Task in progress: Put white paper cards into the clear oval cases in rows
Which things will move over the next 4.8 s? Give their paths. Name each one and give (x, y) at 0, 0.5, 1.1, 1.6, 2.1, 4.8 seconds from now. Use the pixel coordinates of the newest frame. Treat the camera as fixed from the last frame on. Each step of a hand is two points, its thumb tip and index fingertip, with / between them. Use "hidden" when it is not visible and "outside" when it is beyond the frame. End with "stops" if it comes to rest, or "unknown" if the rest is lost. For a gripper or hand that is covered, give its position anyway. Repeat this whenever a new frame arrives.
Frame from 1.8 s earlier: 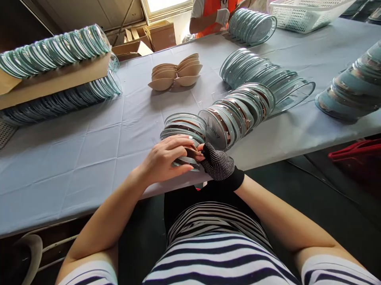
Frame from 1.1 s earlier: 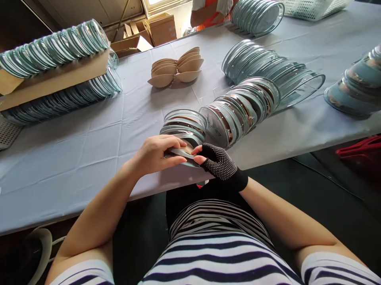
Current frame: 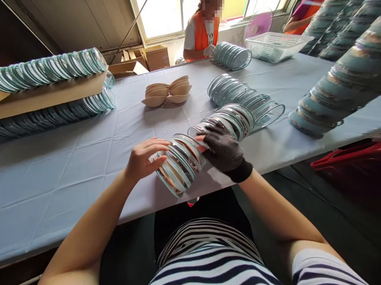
row of clear oval cases with teal rims: (196, 150) (193, 152) (183, 181) (182, 173) (181, 172) (185, 183)
left hand: (168, 161)/(171, 152) (174, 203)/(179, 161) (174, 131)/(178, 127) (172, 117)/(176, 127) (175, 117)/(172, 128) (173, 127)/(175, 119)
right hand: (201, 142)/(197, 135) (209, 112)/(212, 105) (172, 123)/(173, 121) (190, 145)/(190, 144) (179, 126)/(185, 128) unknown

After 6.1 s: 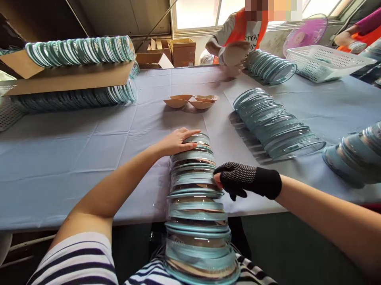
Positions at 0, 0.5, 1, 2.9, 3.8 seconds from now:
row of clear oval cases with teal rims: (196, 204) (193, 208) (194, 200) (190, 192) (189, 157)
left hand: (196, 145)/(201, 131) (195, 142)/(200, 131) (191, 140)/(198, 131) (189, 133)/(193, 121) (190, 208)/(197, 184)

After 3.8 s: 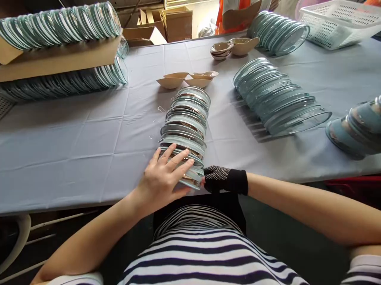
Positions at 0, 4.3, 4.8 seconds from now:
row of clear oval cases with teal rims: (185, 136) outside outside
stack of filled clear oval cases: (357, 129) (357, 129) (378, 122)
left hand: (187, 185)/(193, 162) outside unknown

